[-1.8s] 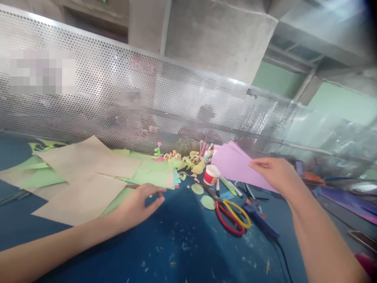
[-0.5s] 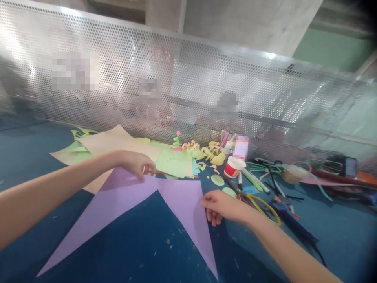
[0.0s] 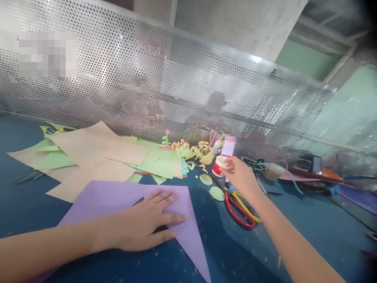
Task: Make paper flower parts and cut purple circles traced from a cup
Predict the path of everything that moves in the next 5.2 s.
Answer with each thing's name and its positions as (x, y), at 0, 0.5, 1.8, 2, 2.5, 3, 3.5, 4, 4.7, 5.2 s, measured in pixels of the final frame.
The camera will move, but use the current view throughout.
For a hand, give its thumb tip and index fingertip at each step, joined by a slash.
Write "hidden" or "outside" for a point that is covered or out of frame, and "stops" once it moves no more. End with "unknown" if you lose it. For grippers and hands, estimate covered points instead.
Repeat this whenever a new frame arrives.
red and white paper cup: (220, 166) (214, 160) (181, 192) (181, 192) (181, 191) (177, 189) (180, 191) stops
white marker pen: (228, 180) (228, 180) (231, 171) (229, 167) (228, 162) (206, 187) (204, 211) (191, 224) (190, 227) (203, 211)
left hand: (172, 236)/(186, 218) (169, 236)/(183, 219) (181, 205)/(182, 181) (181, 204)/(182, 180) (181, 206)/(182, 180) (179, 202)/(177, 179) (180, 206)/(180, 175) stops
right hand: (218, 171)/(222, 167) (213, 164)/(215, 155) (222, 166)/(221, 164) (222, 166)/(222, 166) (226, 161)/(226, 162) (198, 190)/(200, 190) (206, 221)/(201, 222) (192, 232)/(190, 240) (190, 234)/(191, 240) (204, 221)/(202, 224)

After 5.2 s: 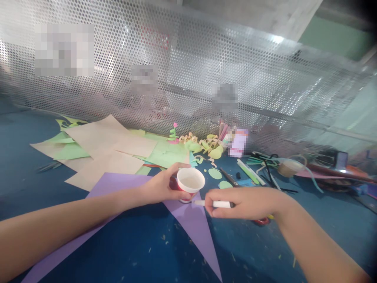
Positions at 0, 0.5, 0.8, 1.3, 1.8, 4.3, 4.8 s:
white marker pen: (214, 204) (216, 190) (217, 185) (213, 182) (210, 183) hidden hidden
right hand: (217, 215)/(215, 218) (216, 196)/(215, 199) (215, 181)/(219, 193) (209, 171)/(216, 178) (207, 172)/(213, 179) (171, 167)/(170, 168) (166, 168)/(167, 169)

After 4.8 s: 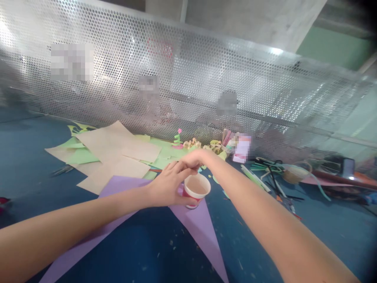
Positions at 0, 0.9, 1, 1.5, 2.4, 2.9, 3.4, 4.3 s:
white marker pen: hidden (184, 158) (198, 152) (215, 218) (182, 215) (183, 219) (219, 217) hidden
left hand: (196, 205)/(200, 174) (196, 204)/(199, 176) (196, 204)/(199, 176) (198, 204)/(202, 176) (191, 182)/(201, 176) (192, 188)/(200, 176) (192, 188)/(201, 175) (195, 188)/(206, 176)
right hand: (174, 173)/(174, 174) (181, 150)/(185, 159) (196, 141)/(198, 152) (224, 216)/(210, 218) (178, 220)/(182, 225) (183, 228)/(183, 229) (218, 208)/(213, 215) (178, 169)/(184, 173)

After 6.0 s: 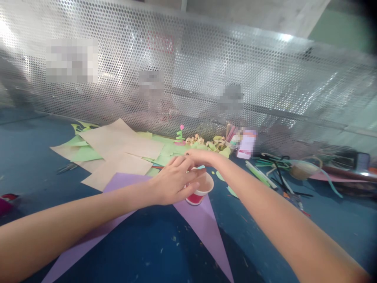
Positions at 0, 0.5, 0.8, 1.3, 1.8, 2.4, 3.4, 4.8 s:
purple paper sheet: (143, 179) (143, 179) (143, 179) (143, 179) (143, 179) (143, 179) (157, 180) (172, 170)
red and white paper cup: (199, 189) (201, 189) (207, 190) (221, 198) (196, 152) (173, 152) (155, 148) (155, 148)
white marker pen: hidden (198, 165) (210, 167) (225, 174) (262, 158) (233, 166) (235, 172) hidden
red and yellow handled scissors: (256, 204) (256, 204) (256, 204) (256, 204) (256, 204) (256, 204) (266, 204) (212, 168)
left hand: (197, 184)/(206, 172) (198, 185)/(208, 172) (201, 185)/(209, 171) (206, 188)/(215, 174) (183, 140)/(185, 124) (171, 154)/(167, 141) (192, 168)/(195, 165) (179, 134)/(178, 133)

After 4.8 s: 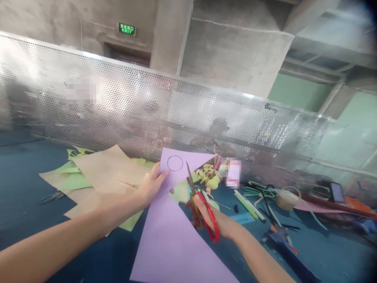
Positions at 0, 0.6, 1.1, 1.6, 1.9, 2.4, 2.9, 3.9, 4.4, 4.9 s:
purple paper sheet: (163, 200) (167, 206) (166, 207) (165, 208) (164, 209) (166, 209) (165, 210) (150, 194) (163, 197) (160, 188)
red and yellow handled scissors: (197, 200) (197, 203) (195, 204) (196, 204) (197, 204) (199, 205) (199, 206) (199, 203) (198, 201) (210, 196)
left hand: (170, 170)/(170, 167) (173, 175)/(172, 170) (174, 176)/(172, 172) (177, 179)/(177, 175) (177, 180)/(177, 176) (178, 182)/(178, 175) (178, 181)/(178, 174) (171, 177)/(170, 168) (190, 193)/(194, 209) unknown
right hand: (194, 199)/(187, 209) (196, 190)/(188, 211) (196, 193)/(193, 218) (197, 189)/(195, 213) (198, 188)/(196, 212) (197, 193)/(190, 208) (199, 193)/(198, 214) (199, 191)/(200, 213) (200, 192)/(200, 216) (224, 193)/(204, 212)

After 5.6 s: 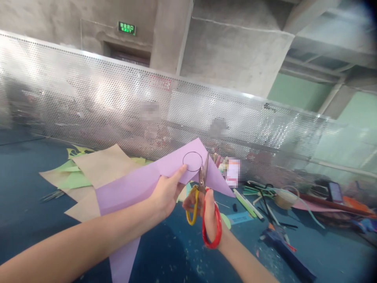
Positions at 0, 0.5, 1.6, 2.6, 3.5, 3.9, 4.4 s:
purple paper sheet: (155, 175) (157, 177) (157, 175) (155, 162) (152, 153) (150, 149) (145, 144)
red and yellow handled scissors: (201, 198) (203, 197) (207, 196) (209, 195) (209, 193) (208, 195) (204, 196)
left hand: (186, 167)/(182, 161) (190, 172)/(187, 164) (189, 170)/(185, 163) (187, 165)/(187, 161) (184, 160)/(184, 155) (182, 158)/(183, 153) (176, 158)/(178, 152)
right hand: (206, 188)/(196, 205) (208, 189)/(195, 203) (209, 187)/(201, 206) (214, 180)/(207, 204) (210, 182)/(207, 205) (207, 185)/(207, 208) (202, 189)/(204, 212)

